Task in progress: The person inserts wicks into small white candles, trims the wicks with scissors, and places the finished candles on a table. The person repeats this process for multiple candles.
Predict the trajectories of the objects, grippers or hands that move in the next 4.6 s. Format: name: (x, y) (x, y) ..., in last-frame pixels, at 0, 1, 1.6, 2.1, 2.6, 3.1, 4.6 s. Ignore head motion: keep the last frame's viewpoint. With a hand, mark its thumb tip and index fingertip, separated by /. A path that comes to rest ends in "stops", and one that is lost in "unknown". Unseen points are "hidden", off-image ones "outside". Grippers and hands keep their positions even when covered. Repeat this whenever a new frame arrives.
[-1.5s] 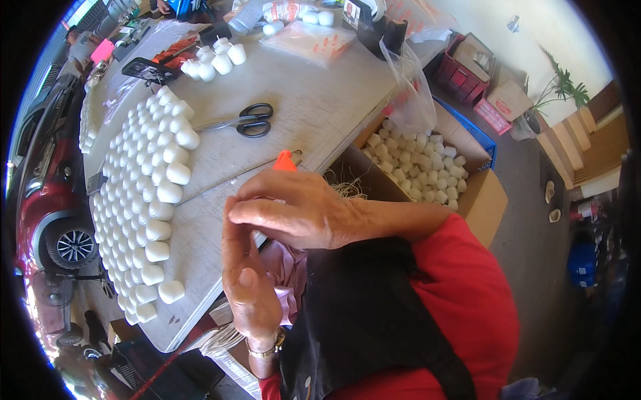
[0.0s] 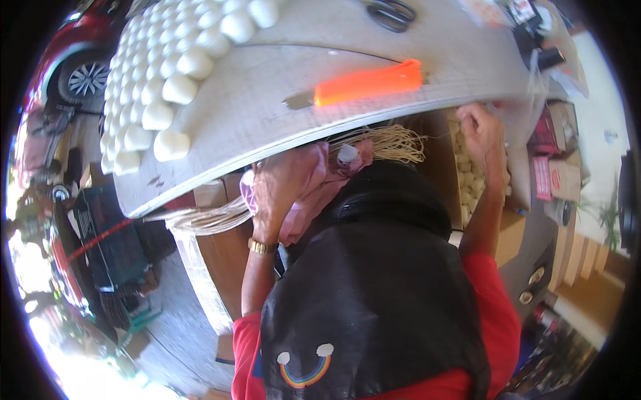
small white candle: (171, 146) (171, 146) (171, 146) (171, 146) (171, 146) (171, 146) (206, 171)
single wick string: hidden hidden hidden (313, 154) (363, 135) (436, 128) (248, 169)
pink cloth: (311, 188) (268, 209) (247, 226) (269, 231) stops
left hand: (300, 164)/(299, 154) (327, 202)/(330, 190) (306, 165)/(300, 150) (237, 176)/(232, 171) (213, 193)/(205, 192) (208, 199)/(204, 194) (181, 179)/(201, 140)
right hand: (464, 115)/(460, 114) (348, 117)/(347, 112) (334, 138)/(330, 134) (378, 144)/(374, 140) (458, 116)/(454, 112) (554, 116)/(554, 112) (272, 161)/(251, 158)

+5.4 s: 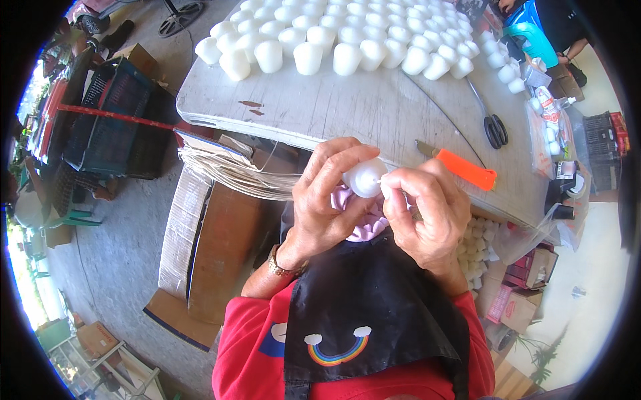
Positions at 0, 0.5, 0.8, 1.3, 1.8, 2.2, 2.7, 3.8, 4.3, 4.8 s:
small white candle: (365, 176) (364, 180) (359, 185) (352, 187) (366, 186) (366, 186) (359, 203) (347, 196) (343, 194) (349, 185)
single wick string: (379, 181) (427, 212) (449, 228) (478, 249) (471, 258) (411, 239) (388, 174) (383, 171) (374, 170) (375, 168)
left hand: (374, 196)/(372, 150) (354, 191)/(372, 148) (356, 197)/(361, 162) (366, 213)/(355, 165) (382, 211)/(337, 119) (376, 192)/(368, 131) (363, 186)/(373, 191) (375, 187)/(374, 179) (373, 186)/(370, 180) (364, 172)/(363, 162)
right hand: (386, 184)/(392, 177) (389, 188)/(388, 175) (378, 194)/(378, 180) (392, 192)/(394, 184) (384, 194)/(389, 180) (400, 179)/(402, 168) (410, 154)/(413, 158) (388, 180)/(395, 172) (387, 179)/(384, 169) (379, 169)/(383, 158)

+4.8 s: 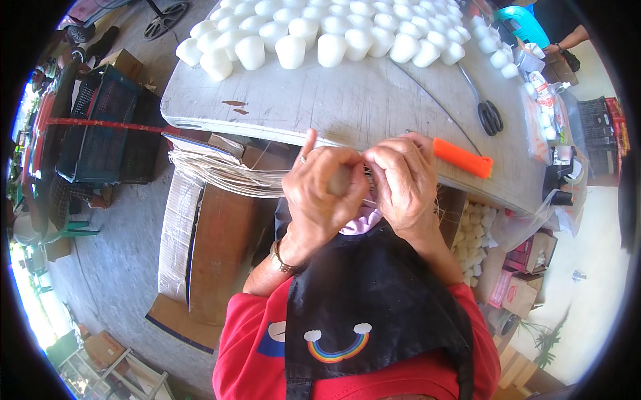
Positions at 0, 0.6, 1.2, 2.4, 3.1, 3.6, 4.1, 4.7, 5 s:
small white candle: (340, 181) (329, 189) hidden (313, 157) (337, 180) (267, 151) (297, 158) (326, 160) (439, 183)
single wick string: (366, 162) (368, 165) (392, 162) (396, 185) (386, 227) (356, 176) (401, 134) (434, 167) (463, 188)
thin metal rod: (439, 104) (439, 104) (439, 104) (439, 104) (439, 104) (439, 104) (439, 104) (463, 134) (465, 131)
left hand: (355, 166)/(353, 156) (361, 176)/(359, 168) (366, 181)/(381, 167) (355, 178)/(327, 132) (381, 179)/(363, 177) (252, 157)/(257, 119) (294, 152)/(290, 124) (331, 153)/(327, 128) (448, 177)/(448, 160)
right hand: (370, 163)/(373, 152) (375, 166)/(378, 162) (396, 169)/(403, 162) (440, 207)/(409, 213) (419, 183)/(397, 186) (407, 193)/(408, 189) (467, 135)/(470, 132) (497, 164)/(499, 161) (488, 136)/(493, 128)

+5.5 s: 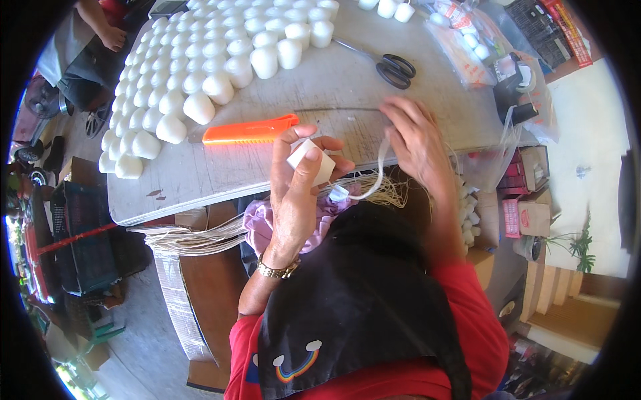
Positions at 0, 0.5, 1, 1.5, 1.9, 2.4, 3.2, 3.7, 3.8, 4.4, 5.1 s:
small white candle: (311, 162) (263, 172) (230, 179) (216, 186) (249, 196) (257, 196) (249, 189) (281, 168) (284, 166) (183, 196) (239, 205)
single wick string: (382, 165) (345, 191) (289, 218) (290, 218) (323, 184) (326, 176) (324, 172) (335, 140) (335, 134) (288, 222) (335, 150)
thin metal rod: (346, 109) (374, 160) (293, 192) (297, 194) (321, 209) (323, 204) (318, 199) (321, 193) (322, 192) (325, 186) (339, 83)
left hand: (310, 144)/(310, 127) (237, 157)/(254, 142) (190, 177)/(215, 151) (196, 183)/(205, 154) (255, 195)/(232, 165) (279, 200)/(242, 157) (259, 187)/(235, 158) (294, 172)/(268, 148) (296, 169)/(276, 146) (180, 195)/(173, 181) (242, 208)/(223, 182)
right hand: (396, 127)/(387, 109) (414, 156)/(415, 151) (368, 195)/(356, 185) (368, 204)/(354, 193) (341, 219)/(331, 211) (335, 211)/(323, 201) (334, 211)/(322, 199) (337, 186)/(323, 179) (331, 180)/(320, 174) (337, 200)/(328, 198) (402, 100)/(394, 90)

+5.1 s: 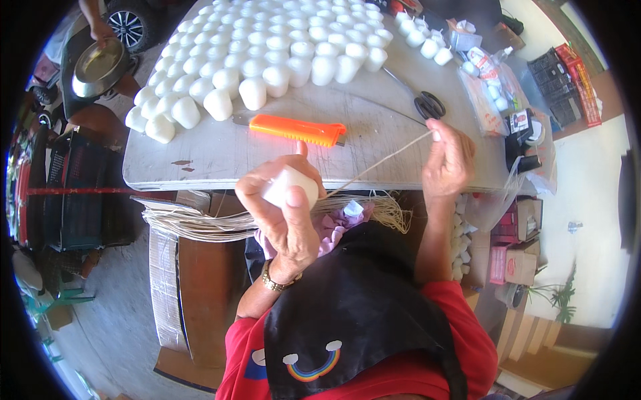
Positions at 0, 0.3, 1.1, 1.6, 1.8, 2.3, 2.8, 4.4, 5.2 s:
small white candle: (291, 189) (326, 202) (338, 227) (324, 229) (324, 223) (310, 219) (310, 219) (305, 214) (280, 210)
single wick string: (381, 162) (377, 264) (368, 263) (351, 243) (358, 201) (341, 193) (336, 197) (335, 204) (321, 195)
left hand: (297, 191)/(278, 164) (326, 201)/(332, 152) (337, 211)/(345, 188) (329, 200)/(345, 191) (353, 212)/(352, 202) (334, 199)/(335, 204) (330, 203)/(327, 192) (319, 217)/(322, 201) (298, 200)/(295, 194)
right hand: (434, 134)/(432, 123) (409, 207)/(405, 199) (358, 195)/(359, 191) (364, 203)/(363, 201) (364, 192)/(362, 190) (350, 202)/(351, 195) (345, 202)/(347, 194) (346, 205)/(356, 202) (346, 212)/(348, 191)

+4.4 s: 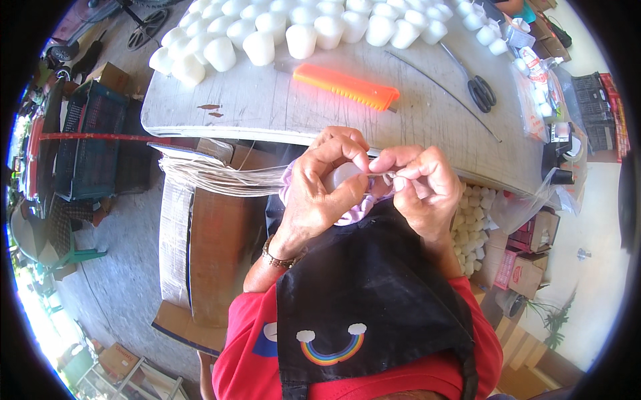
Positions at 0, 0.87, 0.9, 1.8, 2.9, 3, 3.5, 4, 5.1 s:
small white candle: (346, 179) (318, 171) (318, 165) (315, 155) (326, 179) (329, 177) (255, 171) (293, 145) (284, 126)
single wick string: (381, 174) (367, 161) (367, 156) (412, 172) (399, 194) (389, 201) (360, 207) (357, 181) (333, 171)
thin metal rod: (446, 90) (446, 90) (446, 90) (446, 90) (446, 90) (446, 90) (446, 90) (442, 118) (355, 162)
left hand: (361, 185)/(367, 168) (340, 163)/(338, 156) (339, 158)/(337, 152) (366, 160)/(334, 130) (373, 192)/(355, 183) (371, 189)/(353, 181) (235, 182)/(256, 142) (263, 135)/(294, 114) (253, 119)/(284, 105)
right hand: (393, 177)/(404, 176) (390, 185)/(397, 163) (388, 184)/(392, 157) (448, 197)/(430, 204) (426, 183)/(418, 201) (417, 187)/(411, 205) (459, 173)/(454, 159) (460, 173)/(472, 156) (413, 205)/(403, 188)

